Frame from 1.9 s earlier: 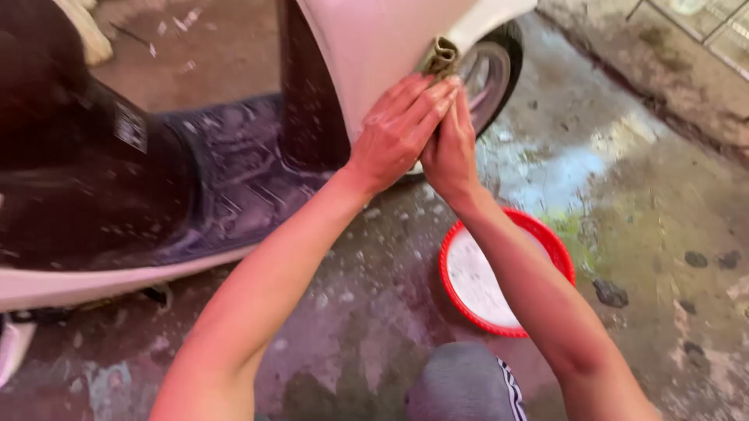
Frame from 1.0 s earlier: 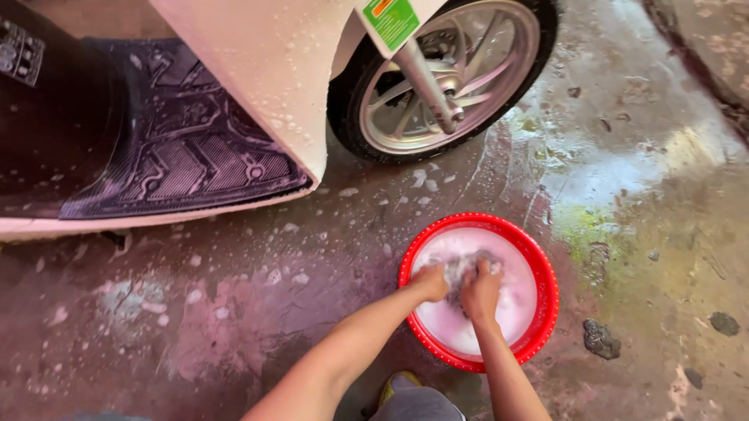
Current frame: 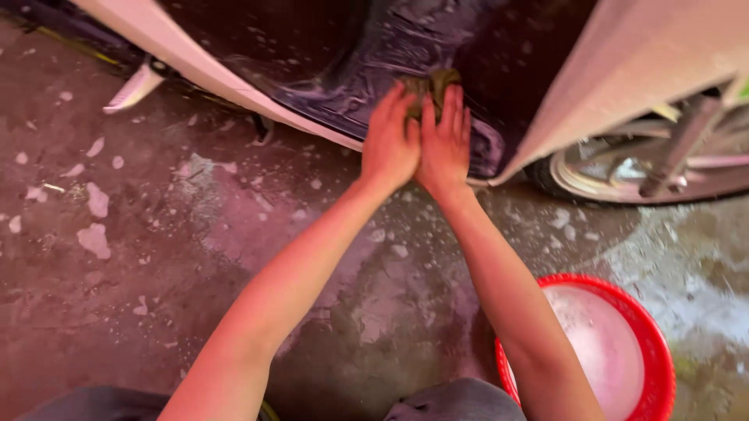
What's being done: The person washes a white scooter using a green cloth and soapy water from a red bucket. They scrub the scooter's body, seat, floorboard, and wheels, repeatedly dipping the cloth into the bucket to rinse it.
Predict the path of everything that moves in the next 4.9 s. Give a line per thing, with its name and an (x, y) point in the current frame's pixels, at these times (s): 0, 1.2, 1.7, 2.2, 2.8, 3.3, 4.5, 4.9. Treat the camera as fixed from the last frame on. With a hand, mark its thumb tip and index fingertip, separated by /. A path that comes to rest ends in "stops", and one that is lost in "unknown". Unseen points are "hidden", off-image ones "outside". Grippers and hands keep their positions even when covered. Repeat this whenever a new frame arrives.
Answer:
olive green cloth: (431, 94) (289, 130) hidden hidden outside outside outside outside
left hand: (414, 122)/(413, 96) (280, 140)/(295, 136) outside unknown
right hand: (416, 123)/(429, 95) (290, 142)/(269, 131) outside outside outside unknown

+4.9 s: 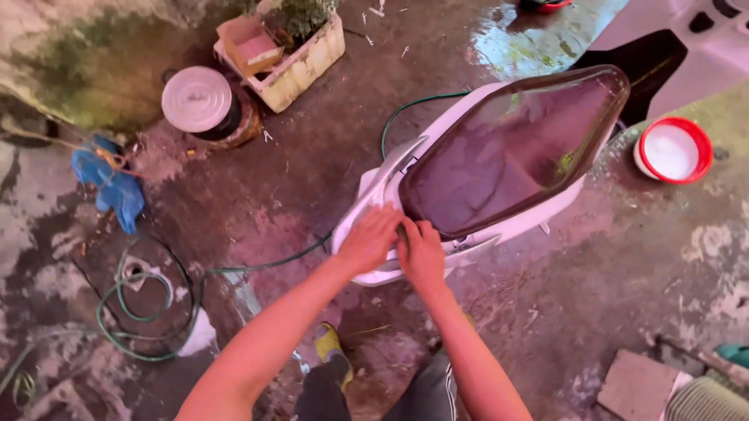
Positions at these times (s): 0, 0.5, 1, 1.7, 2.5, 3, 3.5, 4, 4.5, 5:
olive green cloth: (403, 232) (396, 215) (399, 254) (396, 262) (363, 229) (365, 215) (367, 218) (371, 222) (392, 245) (338, 227)
left hand: (393, 232)/(402, 213) (395, 193)/(399, 184) (367, 237)/(379, 221) (375, 213)/(386, 209) (347, 185)/(361, 198) (364, 177)/(372, 195) (352, 184)/(365, 199) (356, 185)/(377, 191) (380, 223)/(403, 229) (333, 219)/(354, 234)
right hand: (399, 241)/(402, 218) (389, 219)/(403, 189) (357, 244)/(370, 233) (367, 222)/(382, 226) (345, 205)/(360, 207) (349, 181)/(366, 189) (346, 188)/(364, 195) (362, 202)/(382, 215) (389, 232)/(409, 248) (342, 237)/(354, 246)

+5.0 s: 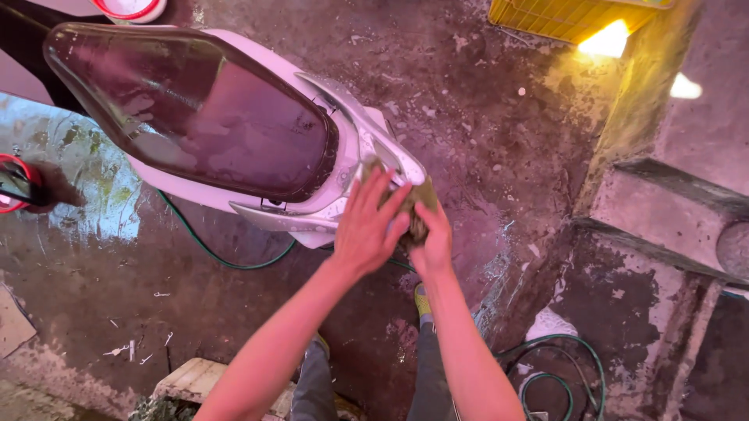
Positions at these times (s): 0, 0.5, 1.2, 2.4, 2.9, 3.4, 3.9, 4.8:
olive green cloth: (412, 210) (414, 220) (407, 174) (381, 92) (434, 132) (339, 120) (302, 163) (243, 88)
left hand: (410, 216)/(412, 183) (399, 229)/(409, 204) (352, 177)/(338, 150) (360, 164)/(351, 150) (361, 166)/(354, 153) (351, 176)/(325, 151) (298, 190)/(281, 173) (215, 102)/(193, 77)
right hand: (418, 202)/(419, 186) (419, 219)/(421, 195) (434, 167)/(443, 152) (362, 110)/(346, 76) (422, 161)/(398, 123) (366, 130)/(336, 89) (305, 168)/(288, 141) (236, 104)/(227, 56)

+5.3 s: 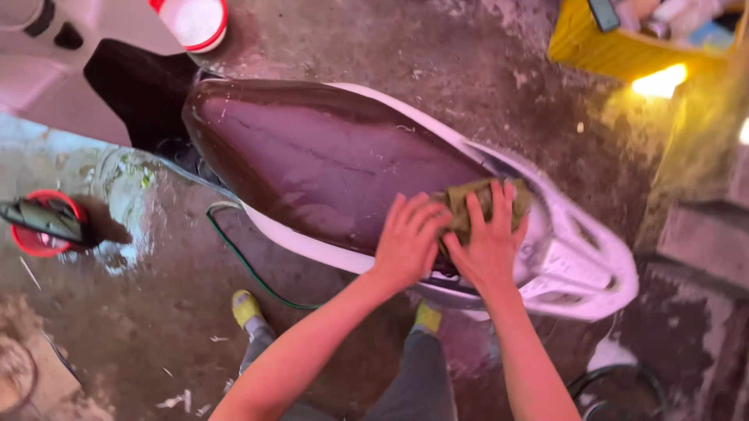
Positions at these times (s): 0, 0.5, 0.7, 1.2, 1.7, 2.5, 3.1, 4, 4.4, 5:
olive green cloth: (480, 208) (402, 157) (389, 205) (175, 87) (314, 199) (162, 124) (305, 163) (456, 243) (315, 191) (224, 88)
left hand: (431, 231)/(444, 210) (367, 189)/(377, 158) (349, 238)/(360, 206) (161, 98)/(166, 89) (283, 227)/(281, 199) (202, 175)/(190, 165) (270, 185)/(267, 162) (419, 254)/(440, 227) (271, 214)/(274, 190) (205, 78)/(209, 67)
right hand: (443, 233)/(460, 194) (386, 182)/(390, 149) (366, 233)/(384, 191) (156, 93)/(162, 78) (306, 227)/(297, 188) (165, 160)/(152, 144) (268, 188)/(290, 144) (433, 262)/(457, 239) (284, 221)/(283, 179) (208, 78)/(222, 75)

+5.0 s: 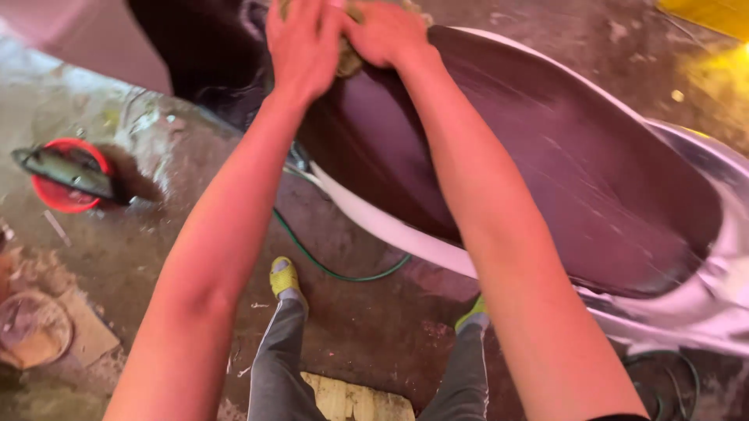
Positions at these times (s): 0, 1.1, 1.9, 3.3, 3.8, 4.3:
olive green cloth: (357, 35) (497, 263) (387, 233) (587, 388) (716, 356) (632, 354)
left hand: (343, 20)/(341, 1) (487, 278)/(492, 270) (376, 231)/(366, 220) (578, 413)/(607, 407) (725, 314)/outside (710, 310)/outside
right hand: (342, 19)/(349, 14) (502, 298)/(516, 274) (395, 271)/(389, 241) (538, 354)/(582, 360) (725, 352)/outside (612, 333)/(646, 353)

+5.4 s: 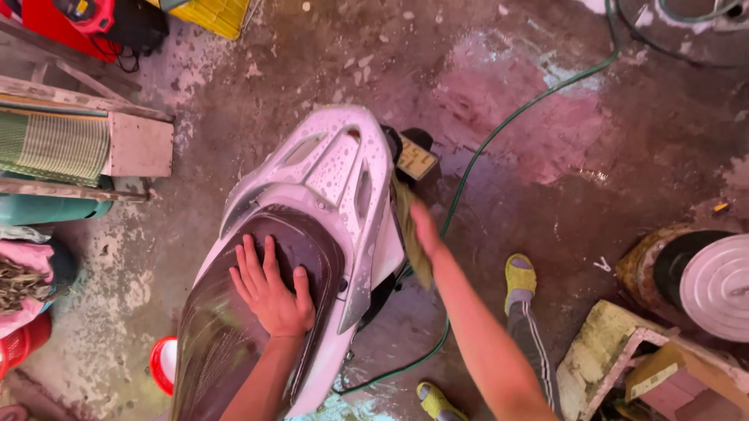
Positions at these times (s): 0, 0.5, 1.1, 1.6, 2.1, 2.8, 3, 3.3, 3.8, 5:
olive green cloth: (411, 228) (401, 208) (364, 334) (345, 358) (372, 330) (297, 413) (311, 402) (308, 403) (308, 407) (310, 409)
left hand: (302, 269)/(269, 237) (301, 273)/(272, 243) (299, 277)/(271, 250) (297, 277)/(265, 253) unknown
right hand: (398, 206)/(390, 191) (389, 185)/(394, 152) (341, 351)/(366, 325) (321, 387)/(343, 355) (365, 347)/(381, 322) outside/(296, 419) outside/(302, 408) (318, 411)/(304, 415) (312, 413)/(302, 410) (320, 411)/(307, 419)

